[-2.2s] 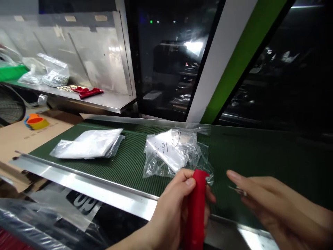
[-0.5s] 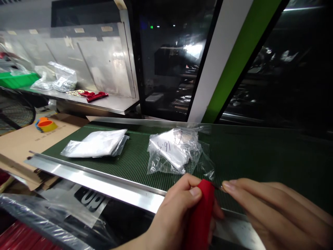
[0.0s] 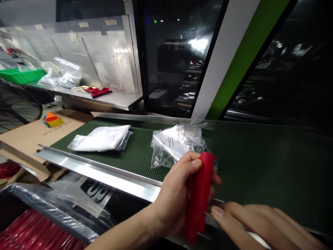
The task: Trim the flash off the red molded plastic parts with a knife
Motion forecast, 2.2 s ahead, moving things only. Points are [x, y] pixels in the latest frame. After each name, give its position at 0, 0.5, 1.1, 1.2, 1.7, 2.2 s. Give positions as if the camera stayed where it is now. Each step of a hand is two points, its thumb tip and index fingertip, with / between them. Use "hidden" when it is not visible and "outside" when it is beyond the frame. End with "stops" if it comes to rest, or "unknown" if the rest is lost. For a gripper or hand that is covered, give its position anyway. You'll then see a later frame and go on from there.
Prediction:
red molded plastic part: [199, 197] [212, 206] [227, 213] [226, 212] [225, 220] [222, 224]
cream-handled trimming knife: hidden hidden [299, 206] [299, 205] [265, 190] [249, 194]
left hand: [200, 161]/[205, 168] [239, 192]/[220, 179] [265, 217]/[235, 198] [262, 217]/[233, 197] [254, 227]/[237, 206] [237, 221]/[240, 208]

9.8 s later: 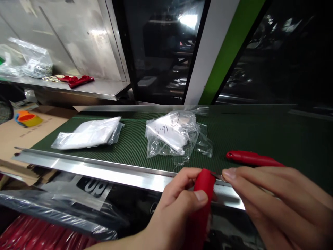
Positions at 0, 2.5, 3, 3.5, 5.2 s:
red molded plastic part: [200, 210] [219, 200] [224, 204] [230, 204] [231, 229]
cream-handled trimming knife: [224, 178] [253, 181] [255, 182] [272, 190] [321, 198]
left hand: [204, 193]/[208, 184] [229, 190]/[229, 186] [228, 193]/[233, 192] [259, 209]/[236, 198] [227, 194]/[246, 209]
right hand: [245, 199]/[226, 179] [274, 201]/[255, 186] [275, 208]/[256, 189] [282, 210]/[269, 193] [268, 192]/[272, 166]

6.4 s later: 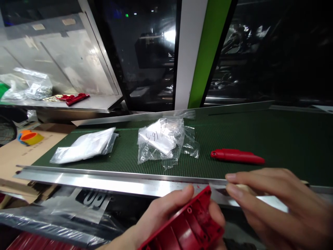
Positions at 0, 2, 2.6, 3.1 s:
red molded plastic part: [181, 226] [174, 161] [138, 180] [127, 185]
cream-handled trimming knife: [245, 189] [228, 145] [239, 144] [239, 144]
left hand: [184, 181]/[209, 230] [163, 135]/[176, 133] [136, 156]/[137, 156] [125, 161]/[129, 160]
right hand: [249, 200]/[226, 188] [237, 156]/[227, 148] [181, 150]/[176, 151] [165, 144]/[168, 147]

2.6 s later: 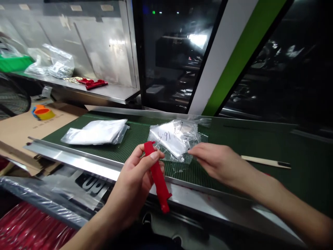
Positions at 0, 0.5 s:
red molded plastic part: [158, 176] [143, 179]
left hand: [159, 152]/[158, 152] [145, 154]/[146, 154]
right hand: [198, 155]/[190, 155] [180, 146]/[181, 149]

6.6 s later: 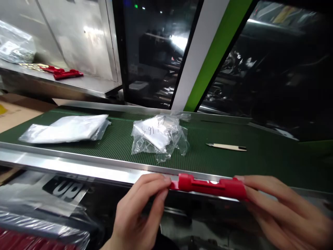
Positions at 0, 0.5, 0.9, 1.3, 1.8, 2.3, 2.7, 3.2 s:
red molded plastic part: [209, 186] [191, 182] [179, 186] [177, 190] [165, 190] [133, 225] [122, 246] [99, 228]
left hand: [164, 195]/[174, 184] [152, 200]/[156, 189] [142, 198]/[144, 185] [133, 198]/[136, 189] [117, 214]/[113, 210] [129, 231]/[140, 207] [120, 249]/[130, 228] [112, 229]/[114, 205]

